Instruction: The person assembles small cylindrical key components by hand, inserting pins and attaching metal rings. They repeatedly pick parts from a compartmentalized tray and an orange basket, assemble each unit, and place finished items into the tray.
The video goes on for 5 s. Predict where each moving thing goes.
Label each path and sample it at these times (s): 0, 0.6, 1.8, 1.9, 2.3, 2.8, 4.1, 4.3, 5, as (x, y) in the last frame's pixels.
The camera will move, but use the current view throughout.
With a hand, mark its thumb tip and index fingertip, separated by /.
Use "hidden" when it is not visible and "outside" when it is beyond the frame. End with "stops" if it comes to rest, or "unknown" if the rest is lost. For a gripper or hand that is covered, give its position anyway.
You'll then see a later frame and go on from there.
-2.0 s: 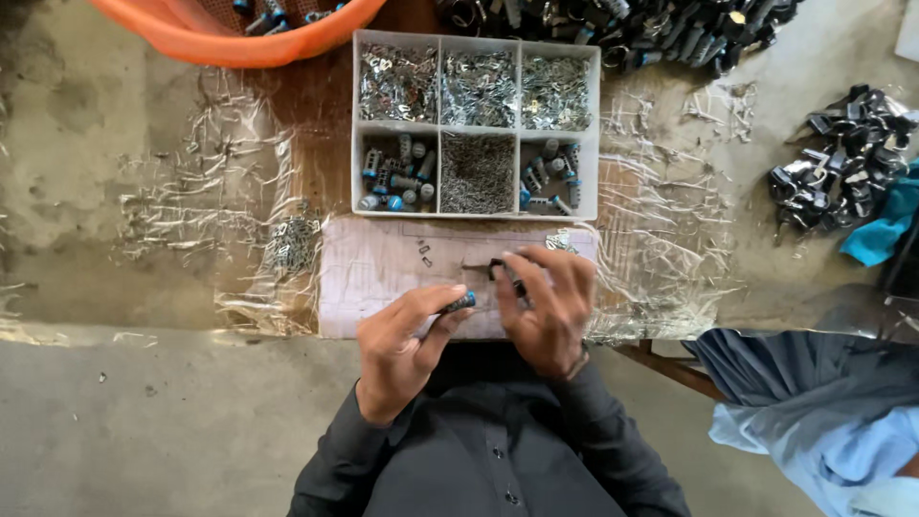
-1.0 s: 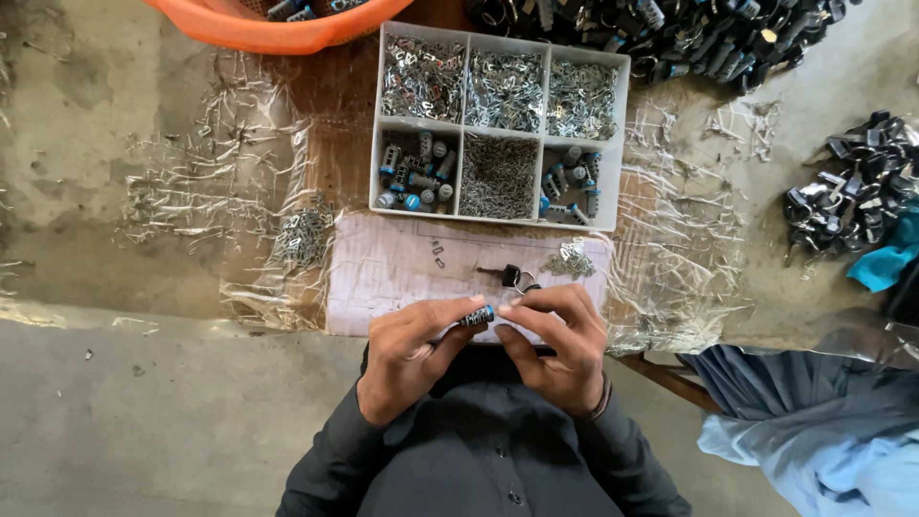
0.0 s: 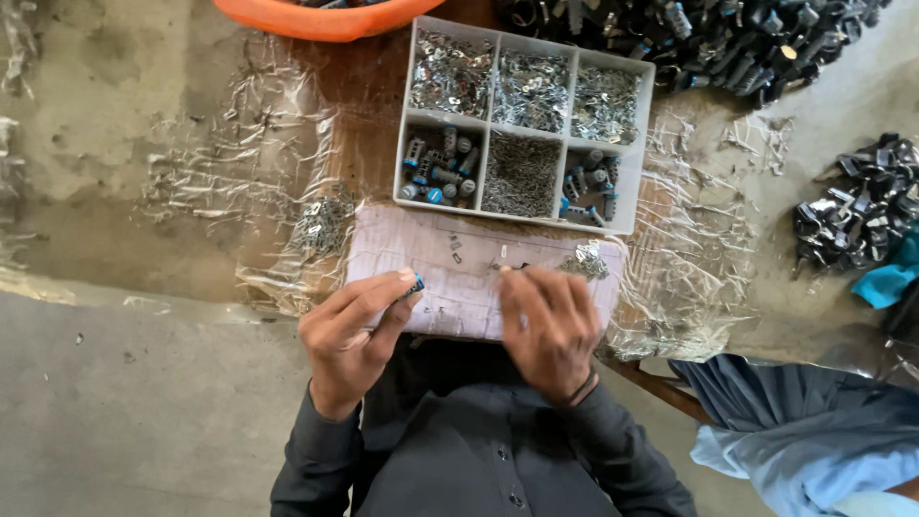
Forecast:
grey lock cylinder with blue end: (411, 287) (458, 306) (476, 325) (473, 321) (478, 316) (472, 312) hidden hidden hidden
pair of black-headed keys on a ring: (520, 269) (520, 269) (520, 269) (520, 269) (520, 269) (525, 314) hidden hidden hidden
left hand: (414, 295)/(408, 278) (453, 313)/(455, 292) (479, 340)/(483, 292) (478, 336)/(484, 294) (473, 322)/(483, 301) (476, 321)/(477, 298) (436, 291)/(425, 275) (451, 281)/(440, 264) (481, 250)/(473, 226)
right hand: (492, 288)/(499, 270) (483, 362)/(481, 354) (511, 345)/(488, 310) (506, 352)/(489, 308) (523, 295)/(542, 259) (514, 327)/(516, 305) (714, 169)/(746, 111) (653, 219)/(671, 173) (814, 187)/(812, 172)

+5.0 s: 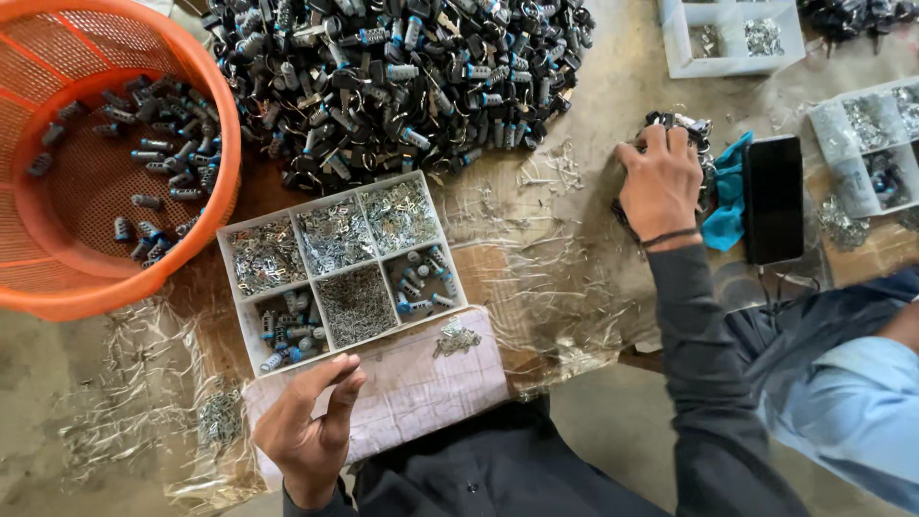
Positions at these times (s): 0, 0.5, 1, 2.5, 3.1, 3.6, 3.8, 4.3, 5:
pair of black-headed keys on a ring: hidden (603, 252) (524, 295) (526, 306) stops
grey lock cylinder with blue end: hidden hidden hidden (346, 307) (353, 313) (351, 316) (355, 316) stops
left hand: (357, 371)/(337, 358) (369, 335)/(362, 317) (414, 273)/(408, 265) (358, 318)/(327, 294) (358, 320)/(334, 300) (361, 328)/(334, 304) stops
right hand: (632, 166)/(625, 155) (636, 228)/(625, 223) (511, 298)/(522, 273) (364, 297)/(365, 293) (367, 302)/(364, 295) (377, 302)/(377, 304) (369, 304)/(371, 306) (375, 309)/(375, 306) (378, 310)/(374, 307)

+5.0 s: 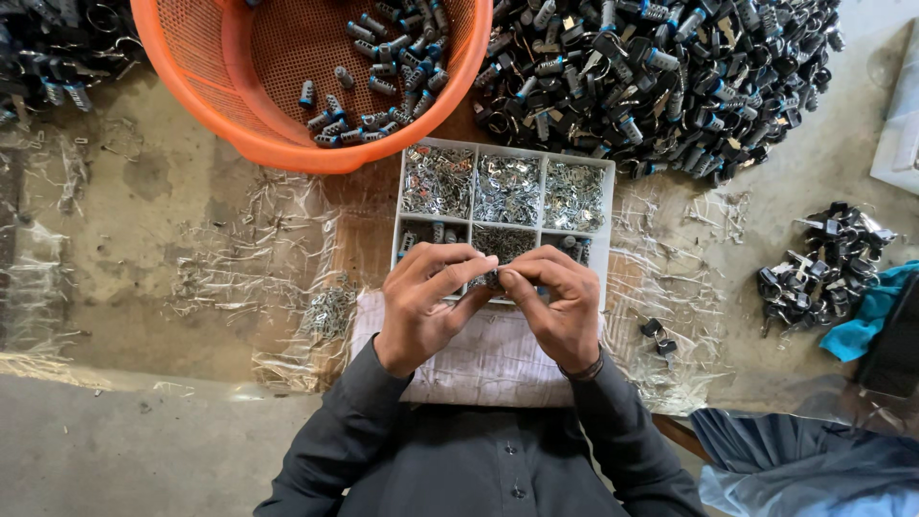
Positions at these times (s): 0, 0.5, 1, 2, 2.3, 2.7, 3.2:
right hand: (507, 277)/(503, 273) (499, 252)/(504, 235) (505, 275)/(507, 265) (503, 280)/(502, 269) (503, 281)/(502, 269) (503, 282)/(503, 271) (506, 249)/(509, 236)

